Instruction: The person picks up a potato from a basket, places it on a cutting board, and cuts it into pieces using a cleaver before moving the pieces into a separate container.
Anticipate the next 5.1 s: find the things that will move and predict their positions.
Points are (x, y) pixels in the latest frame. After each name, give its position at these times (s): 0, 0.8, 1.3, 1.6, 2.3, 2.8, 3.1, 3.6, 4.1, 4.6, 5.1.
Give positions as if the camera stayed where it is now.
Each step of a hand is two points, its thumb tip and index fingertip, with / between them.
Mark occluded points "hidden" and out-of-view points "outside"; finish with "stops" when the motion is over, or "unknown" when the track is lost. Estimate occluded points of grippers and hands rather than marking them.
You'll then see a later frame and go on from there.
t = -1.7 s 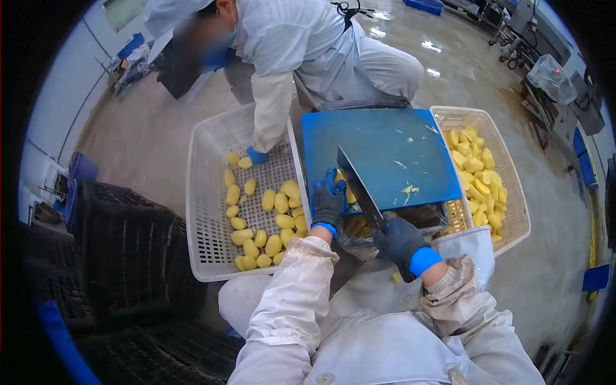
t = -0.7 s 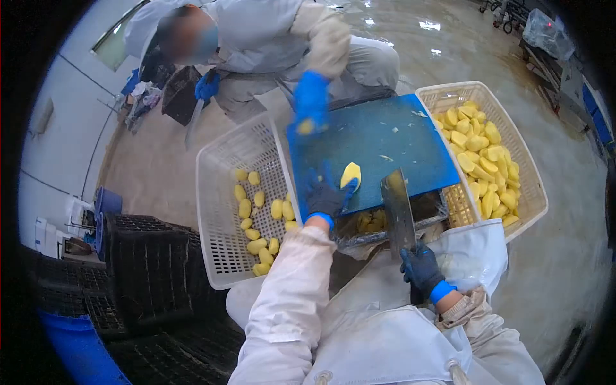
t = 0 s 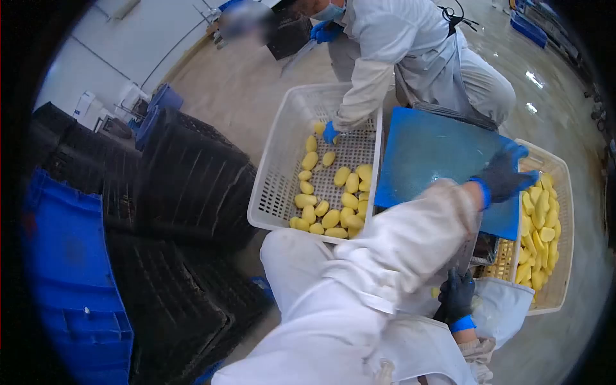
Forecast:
steel cleaver: (466, 252) (453, 224) (453, 226) (449, 223) (428, 192) (418, 176) (409, 176) (457, 249) (454, 261) (446, 228) (461, 247)
peeled potato: (305, 200) (320, 177) (329, 161) (359, 146) (410, 184) (407, 183) (404, 185) (412, 191) hidden hidden hidden
left hand: (525, 174)/(513, 147) (336, 183)/(332, 169) (330, 158)/(335, 159) (359, 140)/(368, 139) (407, 174)/(403, 169) (407, 174)/(404, 171) (396, 175)/(395, 169) (415, 190)/(406, 169) (507, 177)/(507, 164) (300, 188)/(297, 187) (320, 163)/(314, 153)
right hand: (451, 270)/(452, 269) (442, 261)/(444, 261) (443, 257)/(442, 261) (441, 258)/(442, 258) (428, 239)/(435, 238) (418, 218)/(426, 216) (412, 221)/(419, 215) (444, 289)/(443, 290) (445, 288)/(443, 288) (436, 268)/(440, 263) (440, 285)/(441, 281)

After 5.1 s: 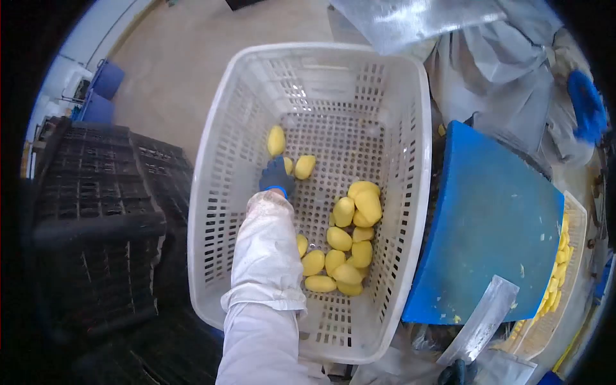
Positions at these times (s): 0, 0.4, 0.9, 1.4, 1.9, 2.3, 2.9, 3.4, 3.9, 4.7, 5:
steel cleaver: (480, 321) (477, 322) (504, 355) (499, 343) (490, 305) (493, 307) (521, 343) (511, 334) stops
peeled potato: (285, 166) (324, 215) (473, 285) (460, 280) (460, 278) (465, 293) (448, 291) (460, 287) (463, 323) (477, 342) (451, 302)
peeled potato half: hidden hidden hidden hidden hidden (496, 324) (496, 324) (494, 292) (486, 298) stops
left hand: (292, 176)/(282, 158) (332, 218)/(331, 202) (487, 291)/(474, 259) (472, 283)/(458, 258) (474, 286)/(460, 263) (473, 308)/(470, 286) (454, 308)/(449, 279) (485, 285)/(487, 256) (480, 335)/(492, 294) (498, 355)/(515, 315) (464, 312)/(466, 278)
right hand: (452, 366)/(452, 359) (459, 362)/(459, 358) outside/(477, 384) (471, 384)/(479, 370) (462, 351)/(470, 335) (467, 350)/(471, 334) (499, 368)/(497, 364) (491, 362)/(487, 358) stops

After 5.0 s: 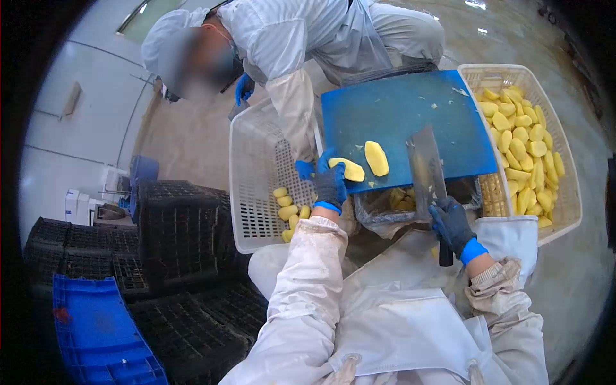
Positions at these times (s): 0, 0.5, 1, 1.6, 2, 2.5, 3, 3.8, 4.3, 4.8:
steel cleaver: (426, 173) (390, 188) (360, 183) (358, 191) (431, 220) (433, 211) (435, 207) (438, 206) (402, 173) (384, 178)
peeled potato: (347, 169) (352, 176) (353, 176) (351, 172) (358, 165) (358, 165) (365, 163) hidden hidden hidden
left hand: (342, 163)/(333, 148) (341, 181)/(338, 176) (339, 185)/(337, 179) (343, 182)/(336, 171) (342, 172)/(337, 166) (362, 177)/(351, 159) (369, 169)/(363, 153) (377, 157)/(384, 140) (370, 172)/(361, 158) (368, 174)/(361, 162)
right hand: (431, 207)/(434, 207) (414, 230)/(422, 225) (388, 223)/(394, 217) (386, 230)/(393, 224) (430, 261)/(431, 255) (432, 249)/(433, 244) (433, 244)/(434, 241) (434, 244)/(435, 239) (417, 223)/(425, 219) (408, 226)/(415, 222)

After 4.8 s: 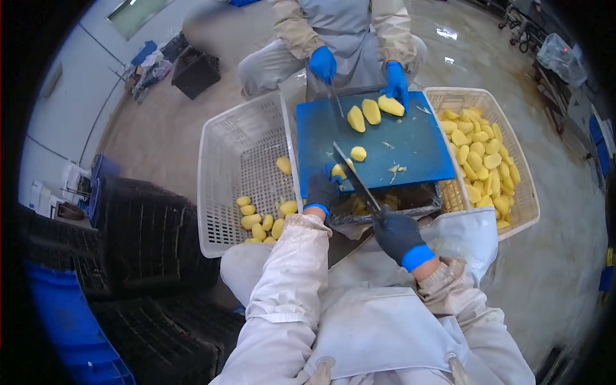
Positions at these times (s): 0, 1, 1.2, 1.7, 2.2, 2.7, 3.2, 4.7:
steel cleaver: (356, 178) (401, 194) (402, 195) (401, 191) (400, 194) (401, 192) (398, 191) (391, 212)
peeled potato half: (342, 169) (357, 154) (357, 154) (357, 154) (357, 154) (329, 170) (322, 176) hidden
left hand: (339, 177)/(332, 167) (415, 132)/(408, 114) (399, 136)/(381, 109) (350, 156)/(340, 135) (410, 139)/(403, 109) (324, 163)/(324, 154) (312, 175)/(309, 166) (251, 231)/(251, 226)
right hand: (380, 221)/(384, 218) (401, 226)/(401, 223) (402, 224)/(403, 222) (401, 225)/(402, 223) (399, 224)/(400, 222) (400, 222)/(399, 223) (399, 222)/(399, 223) (412, 237)/(412, 235)

